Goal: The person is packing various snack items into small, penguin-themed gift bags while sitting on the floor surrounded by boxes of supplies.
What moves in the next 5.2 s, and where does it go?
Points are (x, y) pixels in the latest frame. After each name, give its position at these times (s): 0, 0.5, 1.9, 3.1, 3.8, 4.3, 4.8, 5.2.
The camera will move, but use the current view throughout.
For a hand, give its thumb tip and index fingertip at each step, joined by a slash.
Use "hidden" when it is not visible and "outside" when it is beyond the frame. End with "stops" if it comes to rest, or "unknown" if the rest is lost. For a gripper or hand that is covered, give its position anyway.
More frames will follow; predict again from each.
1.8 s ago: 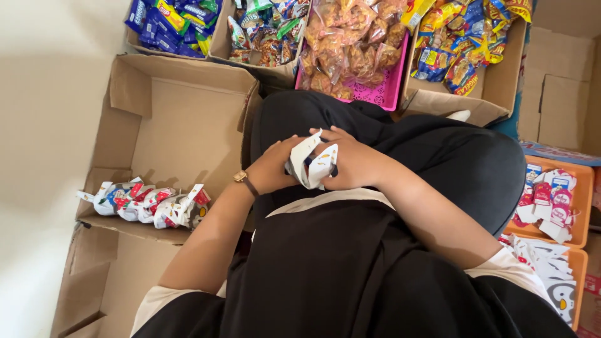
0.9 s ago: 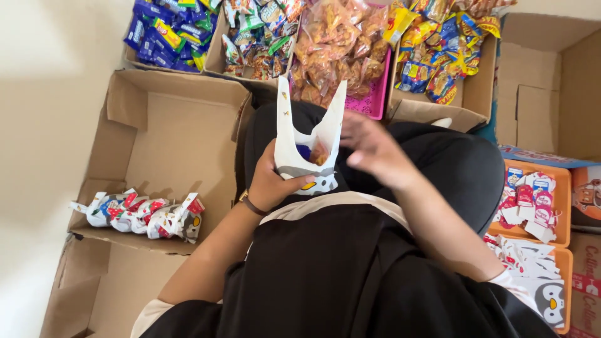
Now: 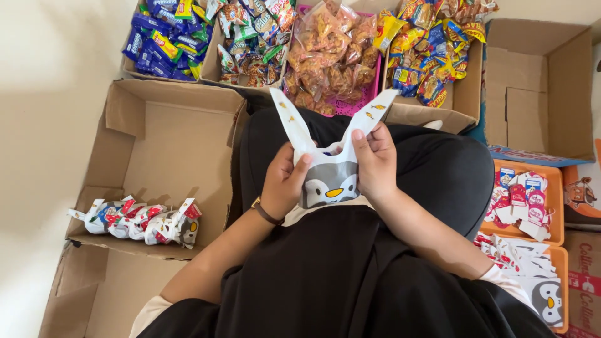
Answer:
white penguin gift bag: (330, 175) (334, 184) (348, 179) (398, 188) (414, 186) (415, 187) (398, 181) (388, 193)
blue paper gift tag: hidden hidden hidden (483, 209) (465, 207) (541, 201) (559, 155) hidden
left hand: (305, 153)/(311, 143) (331, 176)/(332, 170) (355, 188)/(341, 162) (395, 193)/(392, 175) (412, 188)/(409, 170) (414, 189)/(415, 170) (396, 194)/(393, 173) (361, 200)/(371, 183)
right hand: (355, 129)/(355, 130) (339, 155)/(349, 154) (371, 147)/(365, 155) (531, 202)/(521, 199) (474, 216)/(469, 206) (537, 194)/(532, 192) (563, 172)/(571, 152) (481, 190)/(480, 155)

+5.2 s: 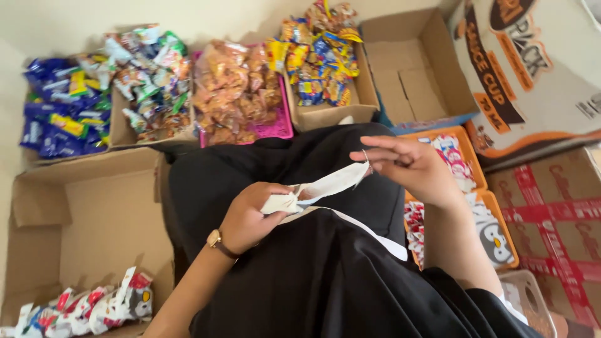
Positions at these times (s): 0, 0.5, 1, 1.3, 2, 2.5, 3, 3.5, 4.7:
white penguin gift bag: (302, 197) (277, 211) (274, 216) (277, 220) (285, 225) (277, 217) (271, 212) (272, 222) (272, 214)
blue paper gift tag: hidden hidden hidden (295, 202) (303, 201) (308, 200) (292, 220) (312, 236) (300, 210)
left hand: (286, 211)/(288, 192) (270, 221)/(266, 202) (267, 226)/(263, 207) (272, 229)/(266, 209) (286, 235)/(281, 216) (277, 226)/(267, 205) (268, 217)/(257, 198) (277, 225)/(268, 203) (238, 182)/(250, 182)
right hand: (374, 168)/(359, 139) (348, 185)/(333, 165) (327, 194)/(315, 178) (315, 203)/(309, 184) (314, 212)/(314, 167) (306, 214)/(298, 173) (314, 243)/(303, 214) (296, 207)/(285, 170) (290, 174)/(286, 149)

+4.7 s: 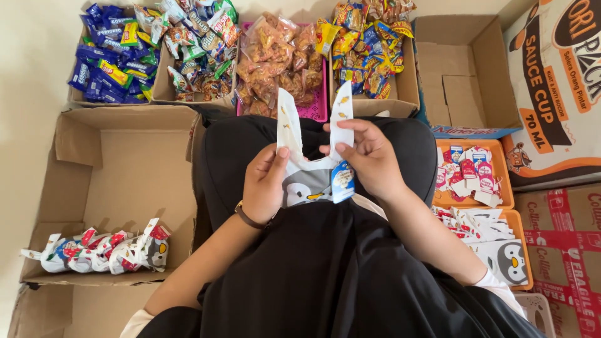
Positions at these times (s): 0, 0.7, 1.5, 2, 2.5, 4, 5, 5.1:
white penguin gift bag: (310, 182) (320, 179) (317, 188) (319, 184) (307, 189) (321, 188) (302, 181) (299, 180)
blue paper gift tag: (343, 181) (345, 190) (349, 202) (339, 197) (330, 193) (344, 200) (314, 186) (314, 180)
left hand: (282, 146)/(293, 149) (315, 170)/(304, 130) (305, 162)/(306, 127) (300, 159)/(318, 150) (301, 162)/(300, 148) (331, 183)/(326, 181) (290, 146)/(304, 154) (286, 147)/(302, 156)
right hand: (336, 146)/(337, 121) (321, 171)/(323, 158) (328, 174)/(325, 184) (333, 167)/(329, 174) (325, 174)/(316, 176) (322, 170)/(326, 141) (313, 181)/(312, 163) (313, 174)/(314, 156)

